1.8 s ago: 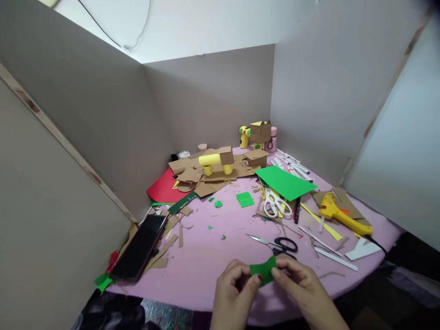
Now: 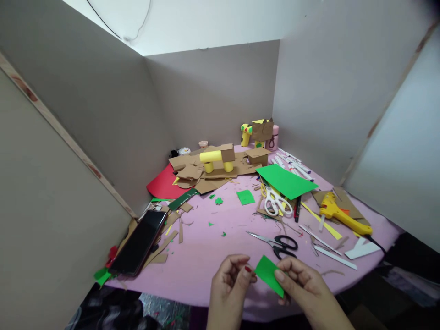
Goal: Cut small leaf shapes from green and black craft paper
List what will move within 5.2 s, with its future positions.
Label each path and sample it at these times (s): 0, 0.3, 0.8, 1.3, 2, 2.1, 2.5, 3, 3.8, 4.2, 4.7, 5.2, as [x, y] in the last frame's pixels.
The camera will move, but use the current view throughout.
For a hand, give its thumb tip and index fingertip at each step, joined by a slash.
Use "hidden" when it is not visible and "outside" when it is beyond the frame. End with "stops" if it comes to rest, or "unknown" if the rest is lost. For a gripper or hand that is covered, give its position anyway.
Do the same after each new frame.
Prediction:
small green craft paper piece: [269, 276] [265, 279] [271, 284] [264, 279] [266, 281] [266, 282] [266, 283] [266, 282] [261, 281] [265, 278] [265, 281] [266, 277]
left hand: [255, 269]/[254, 265] [259, 271]/[259, 271] [262, 294]/[273, 290] [262, 284]/[262, 297] [264, 283]/[260, 293] [264, 283]/[259, 294] [264, 282]/[263, 289] [261, 283]/[261, 293] [254, 281]/[252, 281] [247, 272]/[244, 262] [258, 282]/[260, 302] [249, 279]/[252, 285]
right hand: [272, 272]/[275, 284] [267, 276]/[272, 289] [269, 270]/[275, 281] [267, 276]/[269, 289] [271, 278]/[269, 296] [268, 281]/[268, 297] [268, 280]/[268, 296] [264, 285]/[273, 305] [260, 283]/[270, 305] [264, 278]/[272, 298] [269, 275]/[272, 298] [268, 272]/[271, 287]

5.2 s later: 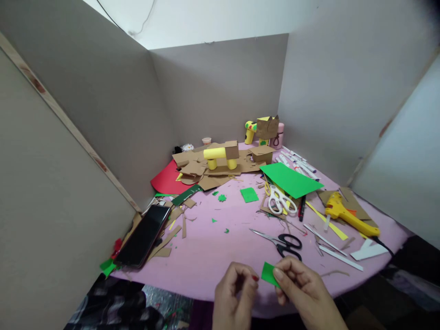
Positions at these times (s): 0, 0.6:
small green craft paper piece: [270, 274] [267, 286]
left hand: [253, 275]/[256, 282] [263, 300]/[267, 307]
right hand: [272, 269]/[274, 283] [271, 299]/[264, 281]

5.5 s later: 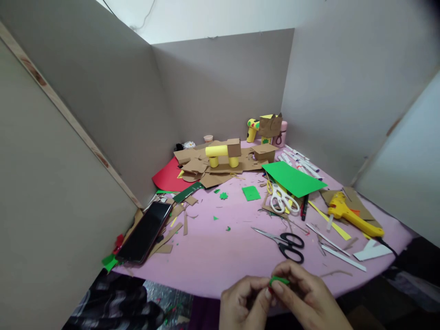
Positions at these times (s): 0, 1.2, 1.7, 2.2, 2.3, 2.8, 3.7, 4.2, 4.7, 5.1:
small green craft paper piece: [278, 281] [271, 275] [265, 273] [263, 275] [262, 274] [264, 258] [257, 257] stops
left hand: [272, 290]/[277, 293] [264, 287]/[272, 286] [261, 274]/[266, 282] [256, 276]/[261, 287] [255, 276]/[260, 284] [243, 259]/[252, 256] [252, 259]/[254, 253] [253, 273]/[259, 259] [252, 275]/[258, 258] [258, 268]/[260, 249]
right hand: [273, 283]/[275, 293] [277, 276]/[271, 271] [275, 278]/[266, 266] [268, 277]/[265, 286] [267, 276]/[263, 281] [271, 252]/[260, 261] [262, 251]/[265, 265] [264, 249]/[261, 254] [277, 268]/[258, 257] [273, 271]/[258, 261]

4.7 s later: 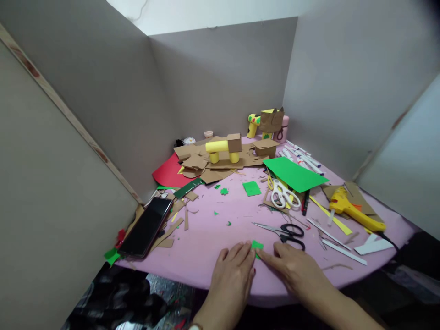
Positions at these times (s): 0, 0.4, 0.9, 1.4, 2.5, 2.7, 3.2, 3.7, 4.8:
left hand: [252, 268]/[258, 251] [258, 260]/[260, 242] [255, 270]/[261, 254] [254, 271]/[261, 254] [258, 270]/[257, 251] [259, 274]/[257, 252] [251, 266]/[258, 252] [254, 258]/[257, 255] [250, 246]/[256, 255]
right hand: [276, 261]/[258, 250] [273, 264]/[258, 255] [275, 265]/[258, 255] [268, 271]/[258, 255] [277, 262]/[257, 249] [281, 262]/[260, 247] [264, 257]/[259, 256] [261, 248]/[261, 257] [257, 249]/[260, 257]

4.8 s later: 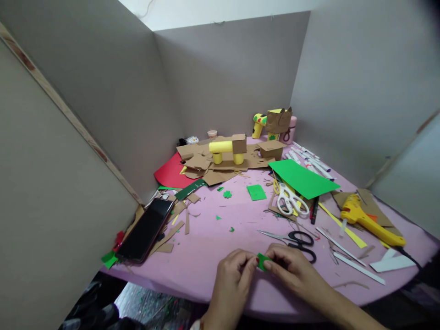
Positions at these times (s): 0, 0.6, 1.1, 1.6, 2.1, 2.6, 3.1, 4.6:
small green craft paper piece: [263, 262] [262, 270] [263, 266] [267, 270] [264, 272] [260, 277] [255, 264] [255, 255]
left hand: [255, 257]/[261, 267] [256, 265]/[261, 271] [255, 261]/[261, 270] [256, 262]/[261, 276] [255, 264]/[261, 284] [254, 264]/[257, 278] [246, 257]/[250, 268] [246, 261]/[252, 266]
right hand: [262, 261]/[266, 270] [263, 269]/[268, 282] [264, 263]/[269, 276] [264, 257]/[270, 272] [264, 259]/[266, 272] [257, 261]/[259, 274] [261, 263]/[260, 268] [261, 255]/[259, 262]

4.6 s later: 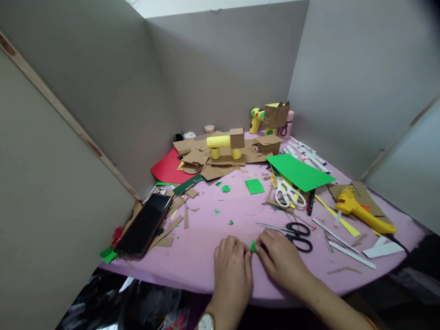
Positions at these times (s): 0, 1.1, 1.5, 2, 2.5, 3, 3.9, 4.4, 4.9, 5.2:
left hand: [245, 253]/[250, 257] [245, 249]/[248, 255] [245, 249]/[248, 255] [254, 267]/[257, 254] [254, 274]/[256, 255] [255, 275]/[257, 257] [249, 273]/[256, 256] [256, 268]/[254, 248] [254, 265]/[255, 247] [249, 269]/[252, 252]
right hand: [260, 246]/[258, 253] [259, 244]/[258, 251] [258, 244]/[258, 250] [258, 245]/[257, 249] [259, 247]/[257, 252] [263, 262]/[249, 251] [265, 263]/[254, 250] stops

